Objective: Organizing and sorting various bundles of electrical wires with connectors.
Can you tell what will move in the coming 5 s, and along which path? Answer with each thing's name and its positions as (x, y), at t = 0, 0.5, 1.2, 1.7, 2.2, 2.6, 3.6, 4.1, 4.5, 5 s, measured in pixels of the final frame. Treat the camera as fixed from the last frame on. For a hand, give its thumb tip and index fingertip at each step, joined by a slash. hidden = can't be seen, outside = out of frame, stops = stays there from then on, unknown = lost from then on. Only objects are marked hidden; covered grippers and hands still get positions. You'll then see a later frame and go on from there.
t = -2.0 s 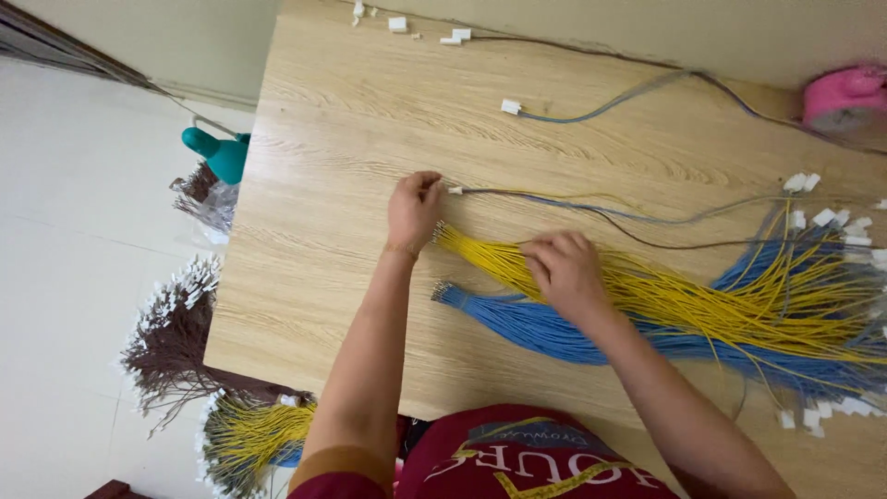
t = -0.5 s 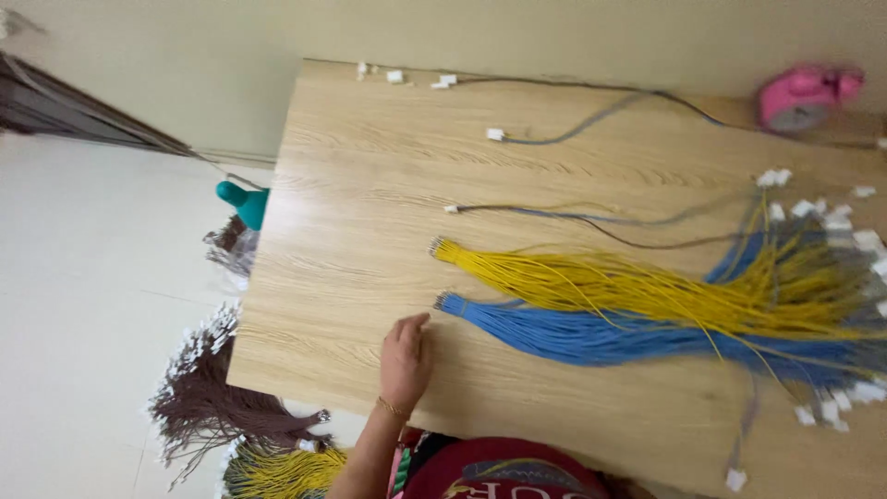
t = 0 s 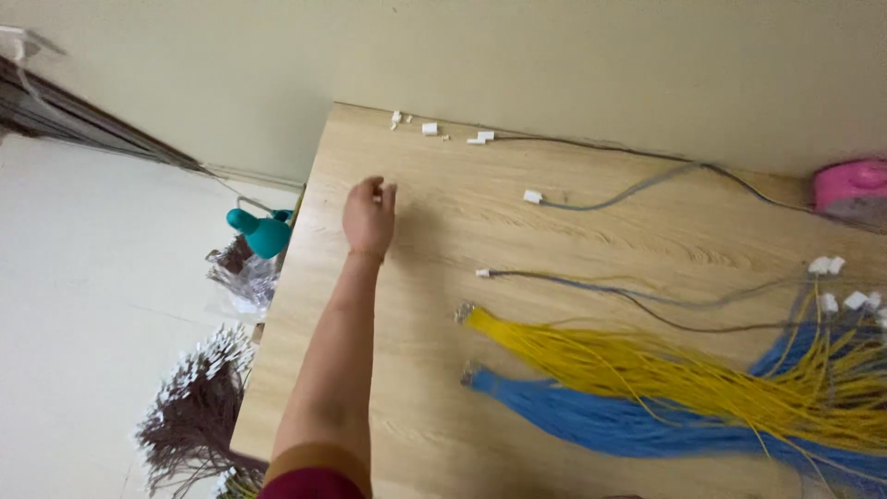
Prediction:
yellow wire bundle: (658, 374) (658, 374) (658, 374) (658, 374) (658, 374) (674, 400) (669, 397) (678, 398) (688, 406) (685, 399)
blue wire bundle: (651, 434) (651, 434) (680, 469) outside (696, 488) outside stops
small white connector: (396, 118) (374, 117) (431, 409) (442, 406) (441, 388) hidden hidden (437, 354) stops
yellow rubber band: hidden hidden (476, 346) (476, 346) (476, 346) (476, 346) (476, 346) (490, 356) (509, 357) (509, 350)
left hand: (393, 185)/(381, 180) (386, 121)/(374, 123) (422, 392)/(430, 384) (442, 392)/(446, 371) (431, 374)/(431, 356) (433, 370)/(434, 356) (420, 340)/(425, 328) (503, 370)/(488, 344) (518, 369)/(511, 362) (501, 357)/(500, 355)

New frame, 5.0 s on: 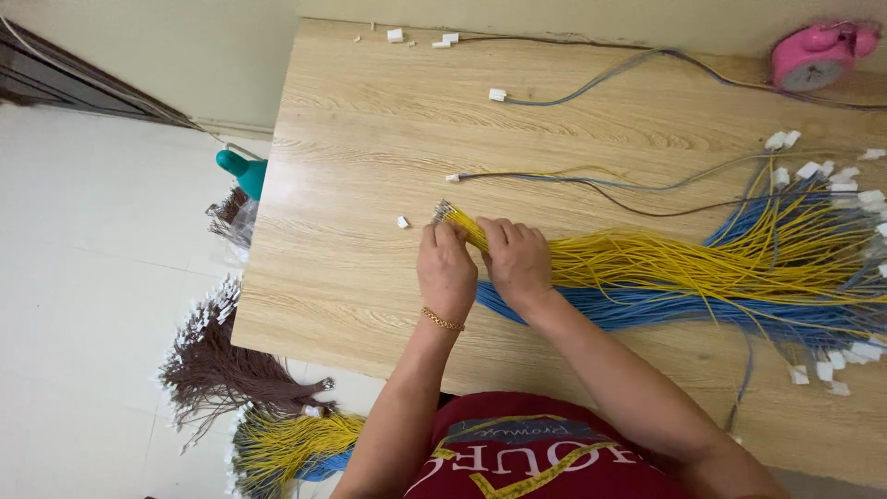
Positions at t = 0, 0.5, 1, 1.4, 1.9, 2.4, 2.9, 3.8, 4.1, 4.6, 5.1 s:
left hand: (459, 234)/(458, 232) (464, 233)/(451, 228) (436, 218)/(456, 212) (441, 221)/(457, 218) (442, 221)/(455, 217) (437, 219)/(451, 217) (451, 227)/(432, 219) (459, 228)/(456, 226) (458, 225)/(453, 223) (465, 225)/(459, 225) (457, 224)/(458, 227)
right hand: (486, 249)/(480, 220) (482, 243)/(485, 216) (476, 239)/(478, 227) (475, 242)/(476, 233) (473, 241)/(479, 232) (483, 222)/(490, 214) (470, 247)/(492, 234) (473, 248)/(493, 232) (475, 247)/(494, 230) (478, 243)/(497, 232) (477, 236)/(495, 223)

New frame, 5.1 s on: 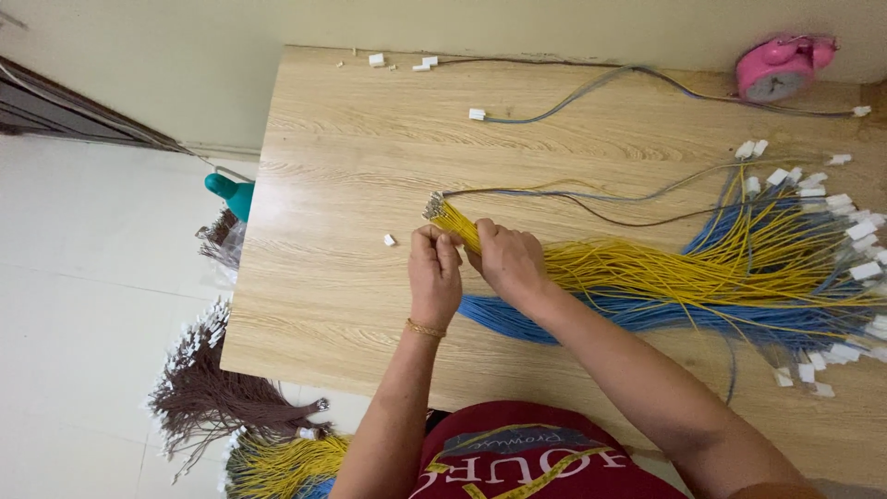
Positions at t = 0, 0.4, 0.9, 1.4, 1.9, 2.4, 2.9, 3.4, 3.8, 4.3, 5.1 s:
yellow wire bundle: (631, 273) (632, 264) (645, 270) (649, 271) (651, 270) (655, 278) (655, 274) (636, 265) (627, 263) stops
blue wire bundle: (635, 317) (635, 317) (635, 317) (635, 317) (635, 317) (635, 317) (635, 317) (635, 317) (595, 309) (604, 315) (628, 318)
yellow rubber band: (452, 230) (434, 229) (464, 209) (495, 214) (444, 200) (451, 228) hidden hidden hidden hidden hidden
left hand: (448, 236)/(450, 239) (429, 246)/(435, 248) (423, 218)/(434, 221) (493, 231)/(488, 218) (429, 192)/(437, 190) (455, 244)/(444, 266) (368, 196)/(379, 195) (394, 253)/(380, 246) (397, 247)/(383, 241) (457, 289)/(453, 282) (474, 262)/(468, 260)
right hand: (469, 247)/(486, 233) (480, 249)/(461, 206) (498, 227)/(506, 184) (497, 222)/(503, 184) (492, 252)/(474, 212) (502, 225)/(511, 186) (500, 253)/(497, 215) (469, 245)/(469, 202) (471, 320)/(468, 276) (483, 290)/(490, 260) (487, 286)/(493, 253)

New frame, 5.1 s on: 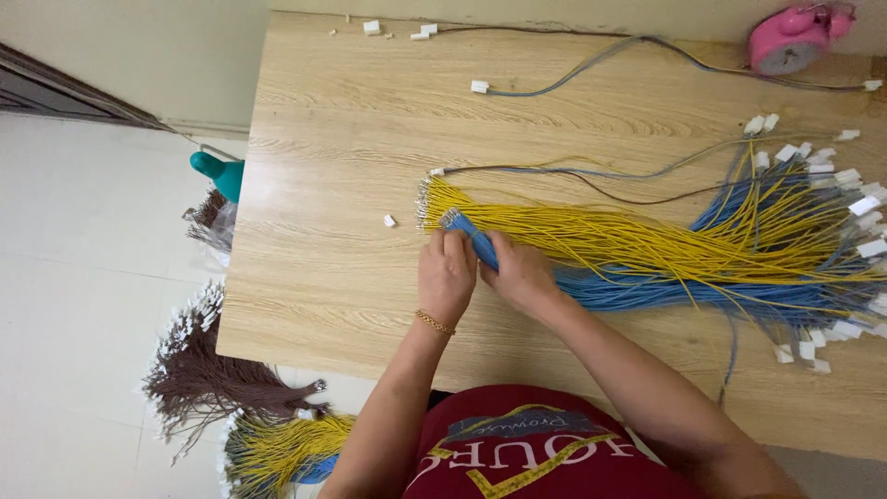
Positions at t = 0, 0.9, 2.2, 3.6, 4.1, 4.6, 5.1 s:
blue wire bundle: (631, 292) (633, 292) (633, 293) (648, 299) (645, 295) (645, 300) (650, 304)
left hand: (469, 240)/(463, 239) (469, 232)/(466, 229) (467, 238)/(462, 240) (481, 233)/(470, 224) (417, 205)/(429, 198) (403, 176)/(412, 179) (325, 223)/(344, 230)
right hand: (482, 266)/(489, 232) (483, 259)/(488, 228) (480, 254)/(491, 238) (499, 237)/(503, 191) (491, 252)/(481, 207) (502, 281)/(481, 240) (507, 252)/(507, 211)

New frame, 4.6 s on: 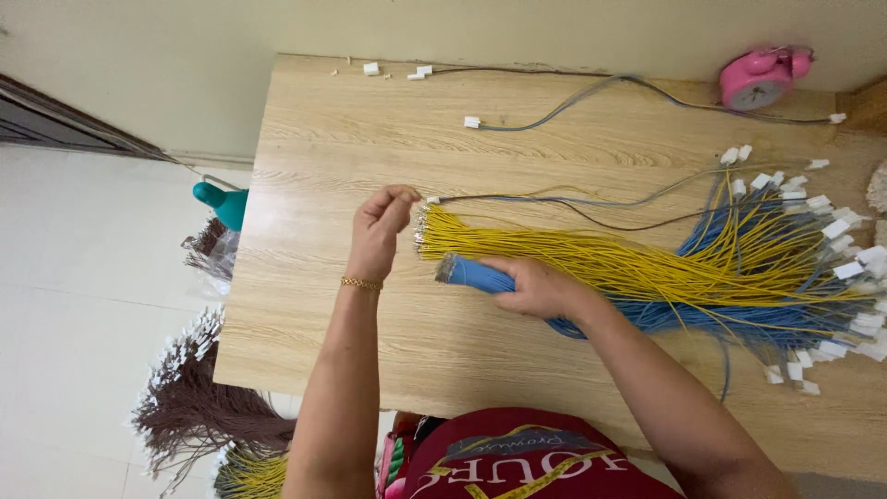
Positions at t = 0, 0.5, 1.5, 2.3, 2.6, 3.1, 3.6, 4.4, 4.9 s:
blue wire bundle: (638, 317) (642, 321) (571, 304) stops
small white connector: (387, 245) (387, 245) hidden hidden (388, 185) (394, 193) stops
brown, blue and yellow wire harness: (579, 204) (579, 204) (593, 209) (589, 153) (579, 155) (594, 155) stops
left hand: (403, 197)/(412, 199) (326, 242)/(344, 248) (391, 252)/(379, 254) (401, 146)/(386, 142) (410, 202)/(396, 193) (375, 90)/(380, 84) (394, 74)/(390, 70) (368, 85)/(368, 77) (375, 87)/(375, 84)
right hand: (498, 298)/(477, 259) (504, 270)/(503, 231) (513, 205)/(514, 196) (519, 125)/(522, 121) (506, 141)/(510, 127) (496, 161)/(495, 152) stops

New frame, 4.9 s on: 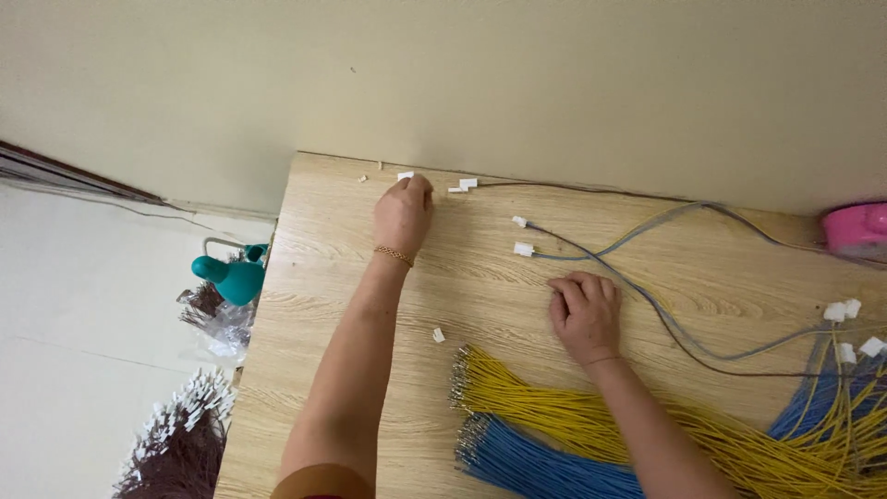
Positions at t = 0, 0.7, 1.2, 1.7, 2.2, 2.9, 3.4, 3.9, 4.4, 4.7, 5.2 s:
yellow wire bundle: (658, 427) (658, 427) (658, 427) (658, 427) (658, 427) (658, 427) (658, 427) (658, 427) (655, 422) (647, 427) (590, 371)
blue wire bundle: (617, 478) (617, 478) (617, 478) (617, 478) (617, 478) (617, 478) (617, 478) (617, 478) (635, 470) (631, 471) (567, 404)
small white connector: (438, 334) (438, 334) (438, 334) (438, 334) (438, 334) (443, 303) (405, 333) (369, 360) stops
tiny white plastic bits: (362, 177) (368, 172) (365, 158) hidden hidden hidden (364, 396) stops
left hand: (426, 192)/(426, 189) (387, 170)/(382, 165) (378, 158)/(375, 156) (368, 240)/(372, 233) (359, 386)/(359, 374) (437, 311)/(433, 293) (382, 326)/(370, 316) (541, 478)/(560, 372) (493, 414)/(522, 349) (493, 375)/(508, 360) (432, 303)/(448, 288)
right hand: (555, 295)/(552, 285) (553, 290)/(551, 279) (553, 290)/(550, 279) (557, 292)/(556, 283) (572, 371)/(571, 363) outside/(650, 484) (715, 498)/(715, 480) outside outside/(828, 448) outside/(795, 438) (730, 449)/(721, 407)

